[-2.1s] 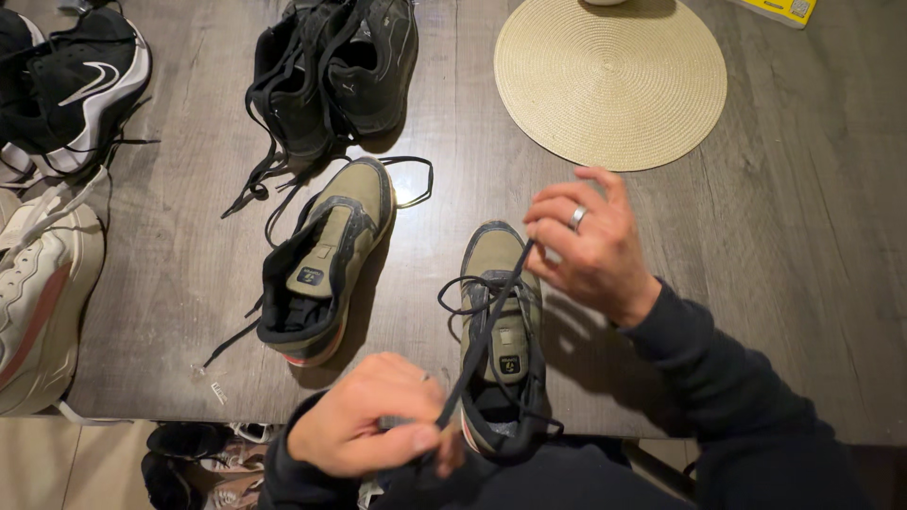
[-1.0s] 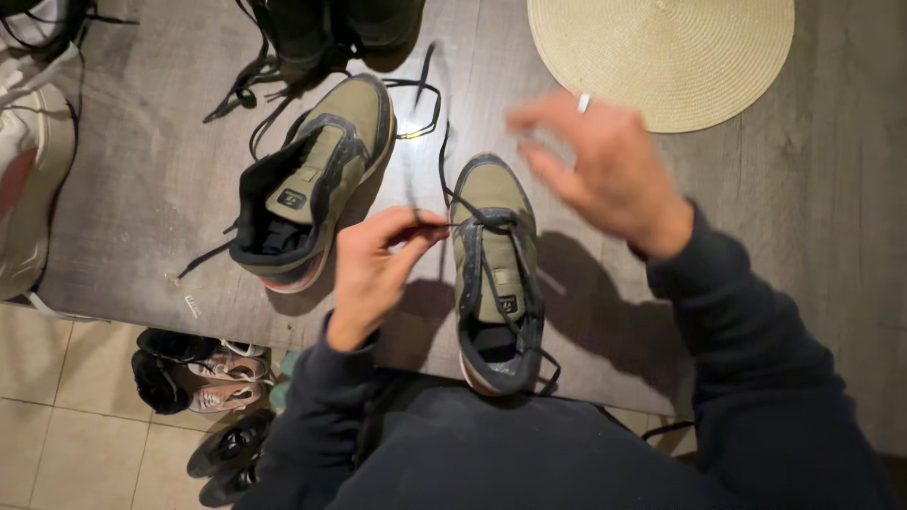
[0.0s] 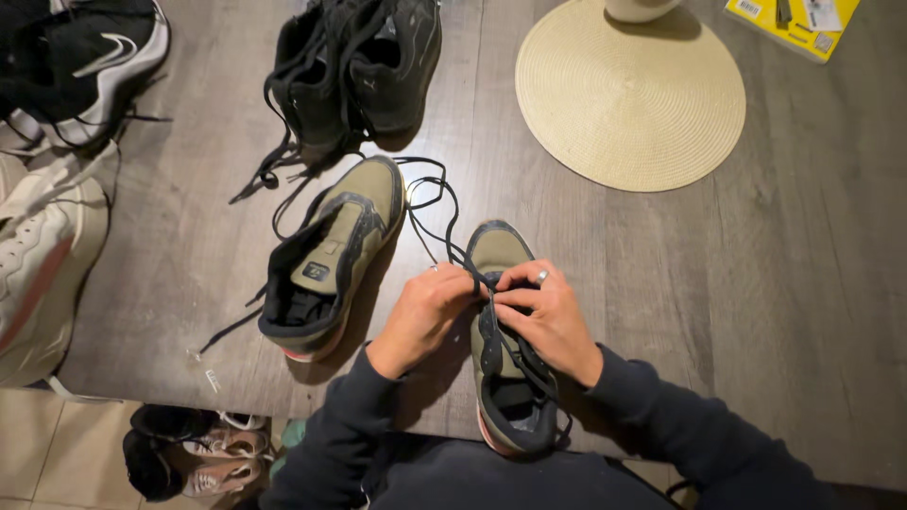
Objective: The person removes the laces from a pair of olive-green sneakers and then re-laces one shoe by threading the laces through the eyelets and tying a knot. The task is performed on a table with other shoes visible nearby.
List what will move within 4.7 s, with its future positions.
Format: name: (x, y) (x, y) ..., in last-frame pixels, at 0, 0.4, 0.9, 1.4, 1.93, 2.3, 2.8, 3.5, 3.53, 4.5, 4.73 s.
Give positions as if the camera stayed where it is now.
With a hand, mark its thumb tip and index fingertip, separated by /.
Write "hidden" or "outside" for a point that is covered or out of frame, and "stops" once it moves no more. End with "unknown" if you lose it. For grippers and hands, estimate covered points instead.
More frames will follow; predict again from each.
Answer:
olive-green sneaker: (509, 337) (510, 334) (508, 339) (494, 339) stops
black shoelace: (468, 266) (472, 268) (468, 274) (474, 274) (496, 301) (520, 344) (484, 278) (512, 351) (509, 352) (501, 339) (501, 339)
left hand: (473, 298)/(480, 289) (476, 290)/(486, 279) (496, 341)/(485, 282) (461, 311)/(466, 279) (473, 296)/(488, 261) (460, 278)/(461, 256) (474, 286)/(474, 276) (470, 288)/(474, 276) (471, 289)/(475, 275) (465, 295)/(465, 282) (467, 299)/(465, 275)
right hand: (496, 313)/(496, 299) (497, 302)/(497, 290) (493, 302)/(491, 290) (500, 300)/(505, 297) (524, 335)/(536, 334) outside (484, 291)/(501, 281) (593, 489)/(601, 452) (573, 451)/(577, 422) (538, 271)/(534, 260) (544, 266)/(536, 254)

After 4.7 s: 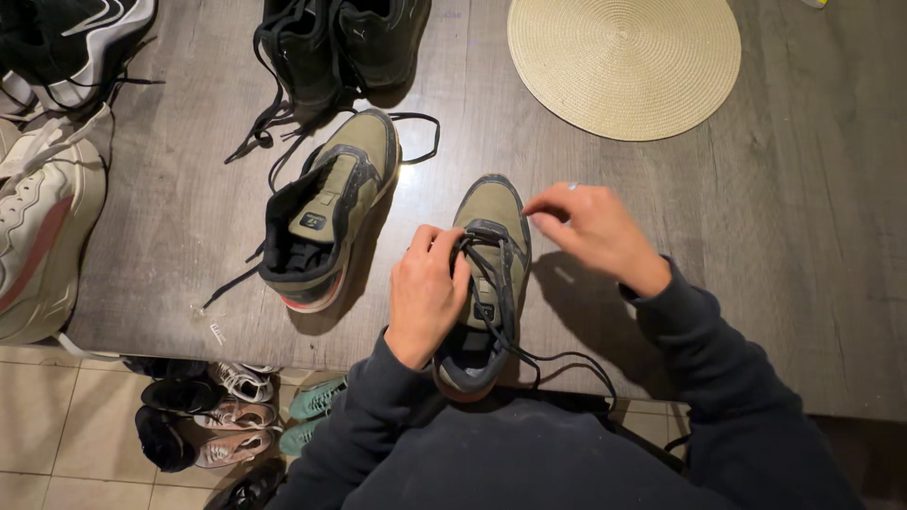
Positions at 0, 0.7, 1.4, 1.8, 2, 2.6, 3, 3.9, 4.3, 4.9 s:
black shoelace: (496, 290) (482, 256) (490, 250) (489, 254) (489, 252) (490, 242) (487, 241) (491, 260) (498, 263) (508, 270)
left hand: (461, 256)/(458, 231) (464, 243)/(465, 232) (475, 227)/(471, 220) (474, 230)/(468, 222) (476, 230)/(465, 222) (475, 228)/(482, 200) (480, 229)/(481, 211) (479, 241)/(485, 229) (484, 262)/(487, 244) (486, 306)/(494, 293)
right hand: (536, 219)/(528, 209) (491, 241)/(490, 228) (480, 245)/(496, 242) (480, 249)/(493, 242) (481, 244)/(492, 238) (484, 239)/(492, 235) (485, 244)/(490, 240) (499, 253)/(502, 266) (506, 260)/(515, 266) (529, 254)/(523, 251)

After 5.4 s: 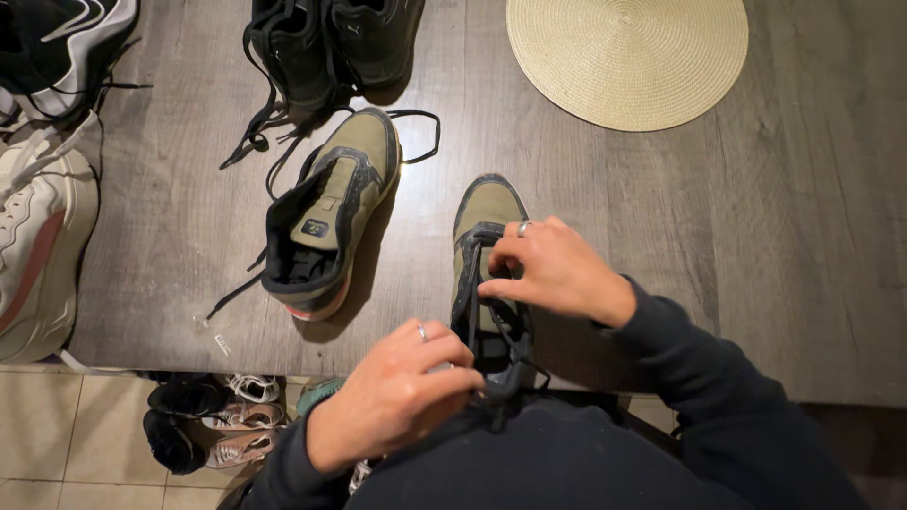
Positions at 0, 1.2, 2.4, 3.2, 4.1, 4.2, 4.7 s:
black shoelace: (476, 290) (497, 252) (506, 246) (513, 231) (514, 247) stops
left hand: (464, 403)/(476, 385) (484, 244)/(472, 242) (474, 223)/(480, 202) (462, 208)/(471, 188) (475, 216)/(485, 200) (464, 209)/(473, 195) (495, 252)/(511, 224)
right hand: (487, 287)/(502, 267) (489, 238)/(489, 242) (516, 232)/(511, 253) (533, 239)/(530, 259) (530, 261)/(529, 274) (530, 260)/(527, 271) (515, 242)/(498, 247)

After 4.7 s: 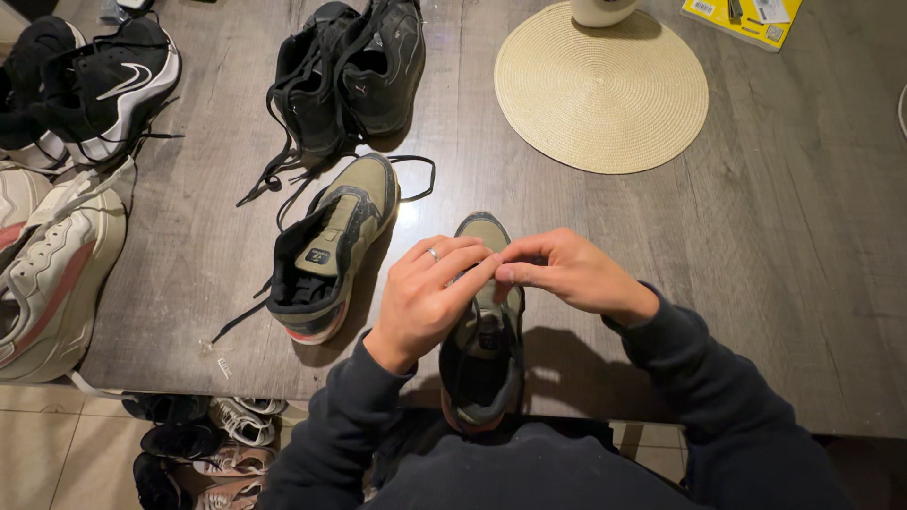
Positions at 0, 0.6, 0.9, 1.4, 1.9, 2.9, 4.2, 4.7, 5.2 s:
black shoelace: (502, 276) (511, 287) (513, 288) (502, 281) (506, 284) (501, 282) (441, 228) (535, 249) (532, 255)
left hand: (482, 278)/(494, 252) (481, 284)/(496, 256) (481, 289)/(501, 264) (467, 276)/(483, 260) (473, 282)/(491, 265) (471, 280)/(483, 261) (366, 217)/(359, 201) (484, 328)/(481, 320) (486, 338)/(482, 329)
right hand: (501, 272)/(487, 277) (510, 279)/(503, 289) (506, 282)/(494, 285) (504, 279)/(495, 293) (503, 279)/(498, 292) (503, 276)/(495, 291) (649, 253)/(627, 247) (536, 297)/(523, 290) (522, 308)/(517, 301)

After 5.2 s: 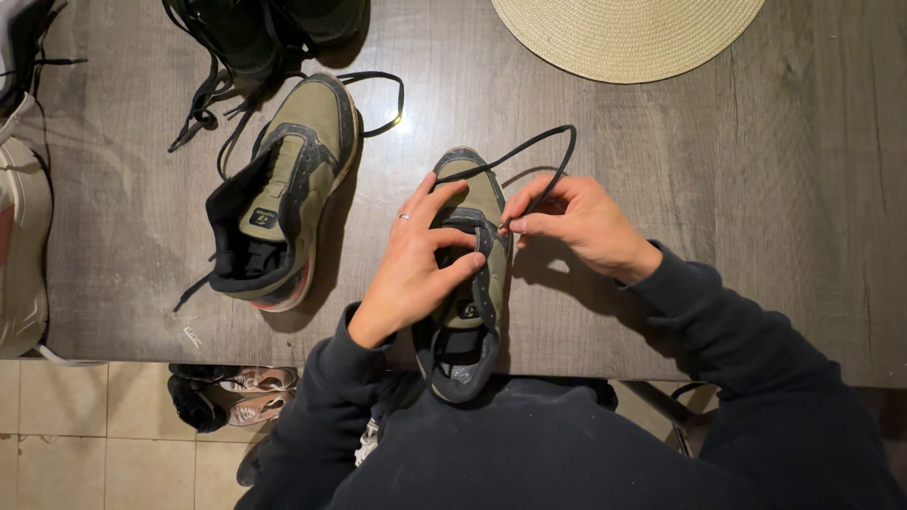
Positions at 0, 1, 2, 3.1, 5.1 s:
olive-green sneaker: (466, 275) (457, 275) (450, 285) (448, 287) (454, 283)
black shoelace: (531, 153) (524, 173) (512, 179) (500, 184) (340, 257)
left hand: (478, 264)/(474, 252) (465, 249)/(469, 241) (466, 246)/(464, 231) (466, 245)/(462, 234) (23, 299)/(3, 293)
right hand: (521, 222)/(514, 215) (496, 238)/(491, 227) (496, 243)/(480, 232) (481, 239)/(466, 225) (481, 252)/(477, 225)

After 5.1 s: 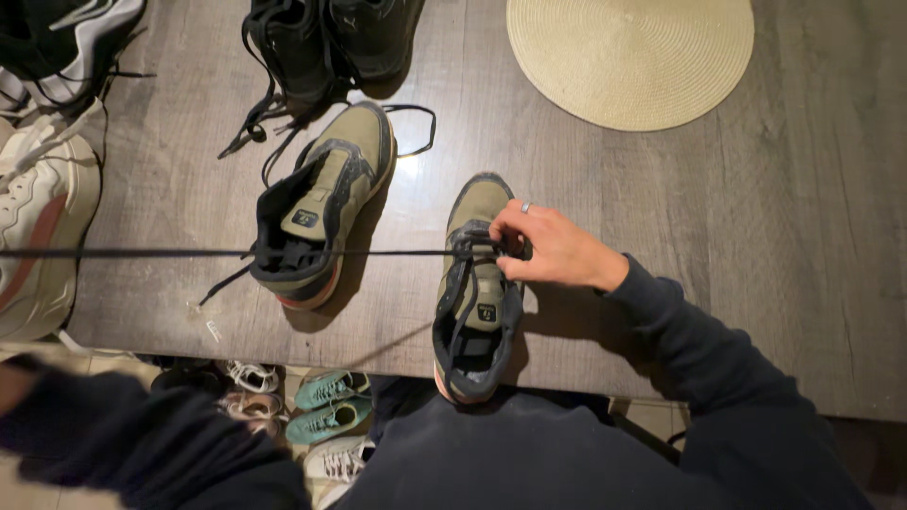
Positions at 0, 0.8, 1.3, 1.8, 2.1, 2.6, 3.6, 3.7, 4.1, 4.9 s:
olive-green sneaker: (479, 288) (478, 284) (482, 294) (476, 289) (480, 282) (473, 289) (473, 289) (473, 289) (473, 289) (453, 284)
black shoelace: (383, 252) (475, 256) (469, 268) (462, 284) (462, 287) (458, 285) (456, 244) (467, 248) (460, 230) (453, 249)
left hand: (123, 244)/(108, 236) (466, 289)/(446, 264) (455, 306)/(456, 291) (448, 363)/(452, 346) (430, 345)/(435, 333) (446, 313)/(433, 296) (454, 281)/(456, 292) (448, 293)/(456, 305) (376, 319)/(390, 323) (451, 297)/(450, 290)
right hand: (502, 267)/(500, 244) (513, 251)/(525, 229) (508, 279)/(505, 244) (504, 283)/(501, 255) (500, 281)/(495, 254) (456, 301)/(431, 275) (478, 256)/(453, 235) (494, 227)/(479, 212) (520, 174)/(527, 172) (480, 310)/(492, 300)

